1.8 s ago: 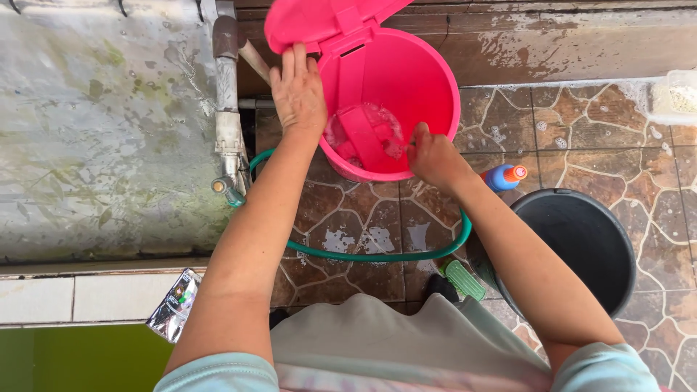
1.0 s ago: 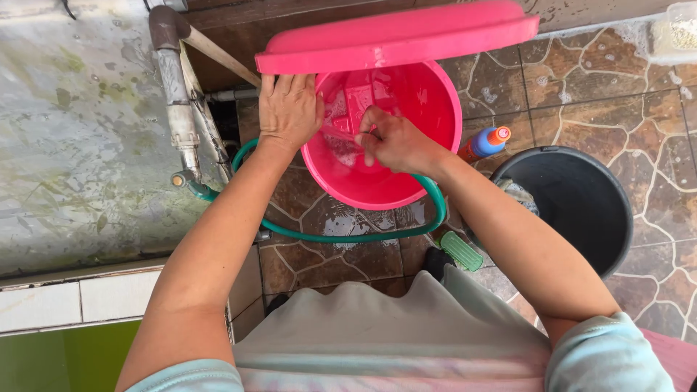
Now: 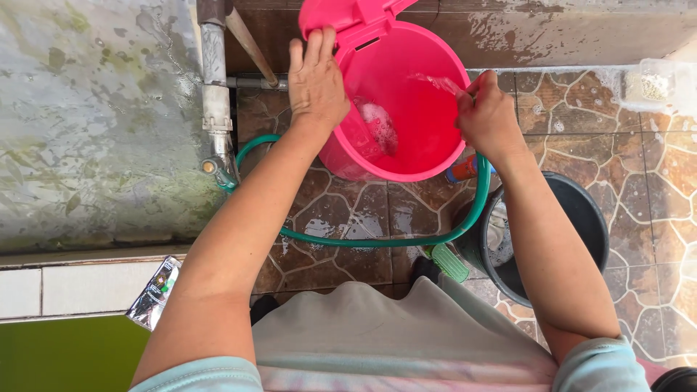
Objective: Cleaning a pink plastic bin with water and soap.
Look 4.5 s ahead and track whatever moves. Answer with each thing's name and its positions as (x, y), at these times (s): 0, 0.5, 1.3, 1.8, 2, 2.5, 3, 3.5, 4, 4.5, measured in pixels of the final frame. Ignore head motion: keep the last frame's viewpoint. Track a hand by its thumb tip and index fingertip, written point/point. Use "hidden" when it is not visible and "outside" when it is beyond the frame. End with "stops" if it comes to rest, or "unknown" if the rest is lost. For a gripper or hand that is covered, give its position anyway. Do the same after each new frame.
pink plastic pedal bin with lid: (394, 100) (394, 101) (369, 132) (360, 139) (360, 139) (378, 133) (380, 121) (396, 155) (397, 152) (427, 130)
green garden hose: (376, 243) (364, 245) (347, 278) (355, 309) (355, 305) (363, 295) (344, 279) stops
green tap handle: (212, 168) (212, 168) (212, 168) (189, 159) (190, 162) (210, 206) stops
left hand: (337, 85)/(320, 62) (335, 87)/(320, 68) (320, 148)/(309, 108) (237, 173)/(202, 142) (224, 171)/(214, 137) (331, 154)/(321, 94) (324, 53)/(309, 13) (336, 29)/(330, 12) (342, 18)/(332, 4) outside
right hand: (458, 92)/(471, 94) (412, 101)/(424, 105) (348, 83)/(349, 88) (350, 74)/(344, 77) (353, 78)/(347, 82) (375, 117)/(370, 125) (376, 203)/(386, 157) (352, 245)/(355, 219) (447, 116)/(465, 102) (492, 121)/(497, 118)

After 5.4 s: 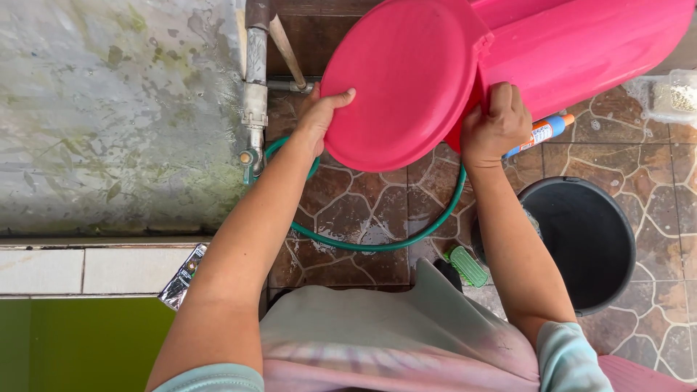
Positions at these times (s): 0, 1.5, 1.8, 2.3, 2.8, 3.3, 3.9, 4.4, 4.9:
pink plastic pedal bin with lid: (512, 60) (435, 94) (394, 147) (418, 139) (394, 176) (379, 208) (388, 163) (373, 105) (377, 123)
blue and orange cleaner bottle: (538, 133) (538, 133) (538, 133) (538, 133) (545, 120) (533, 119) (517, 113) (486, 123) (496, 123)
orange bottle cap: (568, 119) (568, 119) (568, 119) (568, 119) (556, 118) (552, 120) (530, 115) (502, 137) (512, 140)
left hand: (353, 88)/(341, 74) (368, 21)/outside (361, 58)/(347, 52) (380, 114)/(378, 71) (349, 108)/(341, 104) (339, 119)/(333, 130) (307, 130)/(313, 144) (329, 158)/(338, 156) (341, 177)/(338, 175)
right hand: (488, 97)/(491, 101) (506, 74)/(507, 82) (475, 88)/(466, 90) (477, 97)/(469, 92) (496, 133)/(515, 132) (489, 143)/(510, 143) (483, 149)/(511, 147) (477, 153)/(500, 146) (470, 152)/(499, 147)

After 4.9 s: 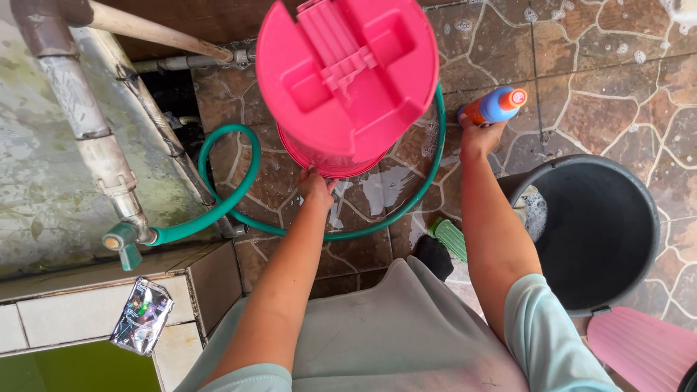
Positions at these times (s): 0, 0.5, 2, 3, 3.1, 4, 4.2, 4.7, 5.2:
pink plastic pedal bin with lid: (346, 85) (335, 89) (342, 102) stops
blue and orange cleaner bottle: (490, 108) (492, 100) (416, 230) (425, 178) (434, 170) (406, 211) (419, 212) (486, 141) (499, 154)
orange bottle cap: (514, 98) (511, 81) (354, 239) (331, 204) (334, 203) (373, 211) (419, 203) (514, 133) (533, 151)
left hand: (312, 164)/(310, 160) (336, 174)/(331, 168) (356, 210)/(362, 203) (334, 186)/(336, 208) (339, 188)/(337, 209) (374, 206)/(383, 190) (428, 208)/(413, 141) (408, 182)/(403, 144) (389, 187)/(390, 151)
right hand: (462, 114)/(498, 104) (464, 110)/(499, 104) (445, 236)/(434, 192) (456, 190)/(447, 163) (462, 190)/(459, 154) (419, 226)/(411, 188) (413, 231)/(403, 191) (448, 145)/(493, 141) (512, 160)/(529, 159)

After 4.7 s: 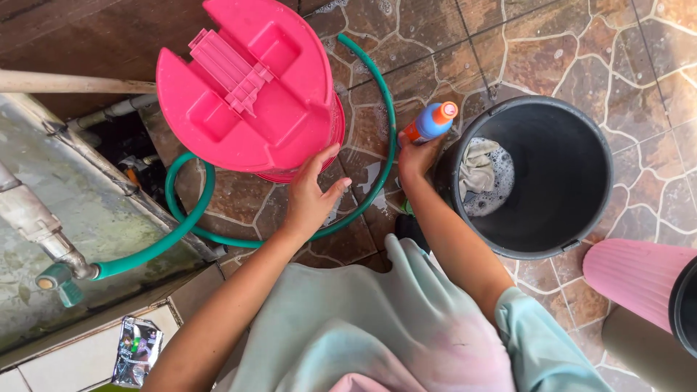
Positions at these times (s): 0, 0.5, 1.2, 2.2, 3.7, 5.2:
pink plastic pedal bin with lid: (251, 93) (251, 93) (251, 93) (251, 93) (251, 93) (316, 141)
blue and orange cleaner bottle: (427, 124) (416, 168) stops
orange bottle cap: (445, 112) (440, 160) stops
grey cleaning cloth: (478, 167) (478, 167) (462, 155) (321, 237) (368, 202) (302, 238)
left hand: (349, 181)/(335, 147) (336, 190)/(328, 156) (383, 172)/(395, 174) (296, 208)/(302, 211) (287, 202)/(264, 190) (327, 186)/(298, 118)
right hand: (398, 134)/(438, 121) (453, 137)/(467, 133) (471, 138)/(460, 138) (316, 214)/(327, 208) (374, 176)/(376, 169) (308, 220)/(305, 213)

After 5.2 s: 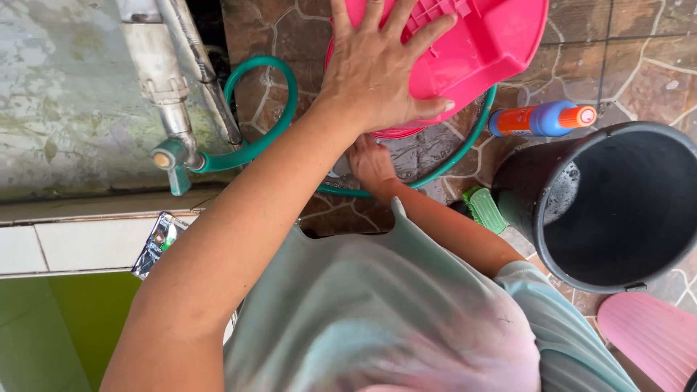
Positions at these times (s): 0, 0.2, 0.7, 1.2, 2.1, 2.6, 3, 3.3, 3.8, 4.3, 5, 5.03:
grey cleaning cloth: (346, 169) (353, 165) (395, 162) (366, 162) (418, 145) (433, 144) (423, 148) (421, 147) (449, 148) (439, 151) (434, 157) (435, 157)
left hand: (446, 109)/(450, 14) (441, 113)/(446, 16) (444, 117)/(440, 45) (450, 115)/(451, 41) (448, 116)/(450, 37) (448, 115)/(448, 38) (451, 113)/(448, 36) (453, 113)/(450, 32) (451, 115)/(448, 34) (450, 113)/(449, 36) (446, 121)/(445, 47) (446, 121)/(446, 48)
right hand: (356, 152)/(354, 145) (365, 146)/(368, 144) (420, 150)/(416, 142) (380, 155)/(382, 159) (414, 158)/(416, 137) (454, 142)/(460, 142) (433, 157)/(442, 150) (427, 151)/(430, 147) (411, 143)/(415, 142) (394, 158)/(392, 141) (381, 174)/(383, 167) (379, 175)/(383, 167)

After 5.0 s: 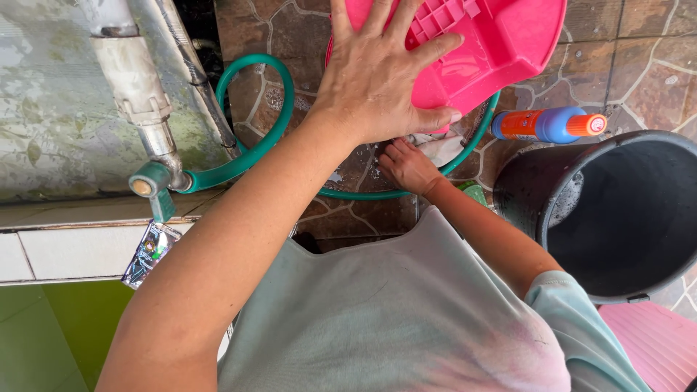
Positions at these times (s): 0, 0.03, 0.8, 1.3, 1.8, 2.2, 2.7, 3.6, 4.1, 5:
pink plastic pedal bin with lid: (449, 57) (450, 57) (458, 56) (458, 55) (454, 57) (454, 55) (437, 61) (409, 70) (405, 66) (395, 62)
grey cleaning cloth: (438, 149) (438, 148) (439, 148) (428, 153) (399, 154) (437, 149) (419, 164) (405, 158) (410, 159) (400, 159)
left hand: (453, 114)/(455, 32) (453, 115)/(456, 33) (461, 118)/(459, 43) (457, 115)/(457, 41) (455, 116)/(452, 41) (457, 116)/(444, 46) (427, 88)/(412, 64) (454, 130)/(425, 33) (451, 129)/(420, 38) (445, 124)/(408, 38)
right hand: (381, 166)/(384, 158) (379, 167)/(383, 158) (378, 169)/(380, 159) (427, 144)/(421, 131) (396, 147)/(392, 136) (434, 134)/(433, 120) (417, 153)/(405, 140) (406, 145)/(404, 139) (409, 146)/(418, 131) (404, 142)/(404, 143)

